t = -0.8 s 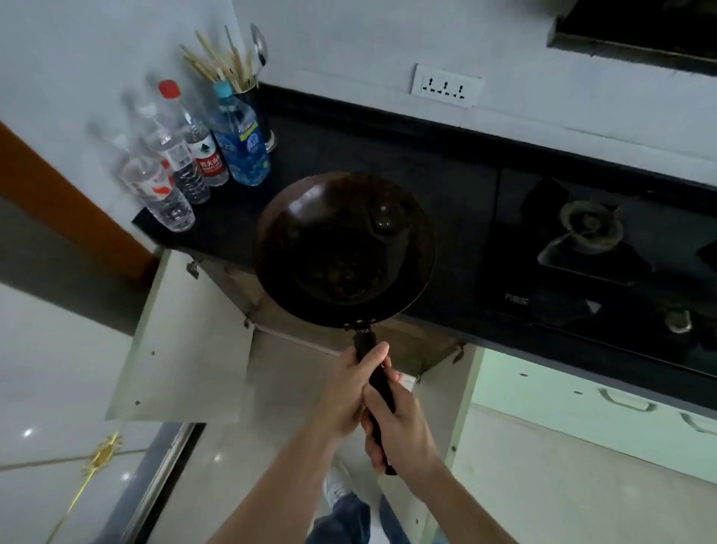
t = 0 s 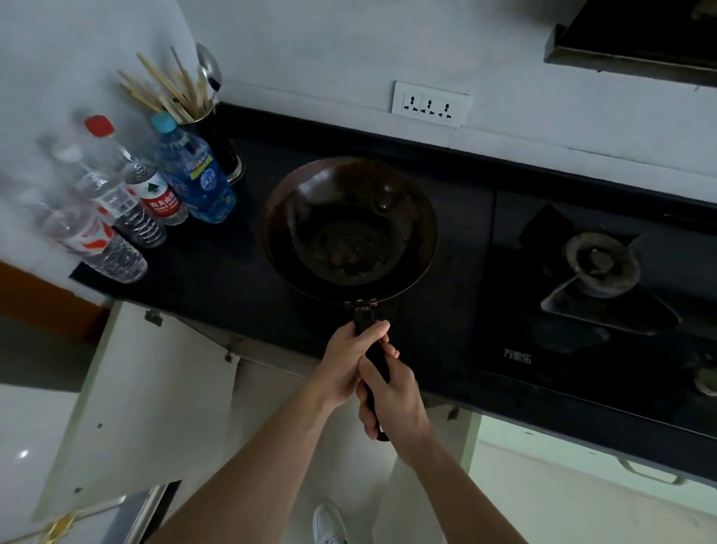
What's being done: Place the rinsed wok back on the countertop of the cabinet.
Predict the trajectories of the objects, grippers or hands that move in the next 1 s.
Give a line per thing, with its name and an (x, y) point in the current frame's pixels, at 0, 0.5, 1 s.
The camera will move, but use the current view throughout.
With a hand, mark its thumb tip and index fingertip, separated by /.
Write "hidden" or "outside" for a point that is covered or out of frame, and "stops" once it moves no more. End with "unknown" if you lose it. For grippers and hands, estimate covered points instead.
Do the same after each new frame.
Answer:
dark wok with black handle: (350, 232) (356, 212) (355, 209)
left hand: (389, 328)/(388, 340) (391, 298)/(394, 309) (390, 291)/(393, 299)
right hand: (365, 364)/(360, 388) (368, 331)/(363, 353) (367, 328)/(364, 335)

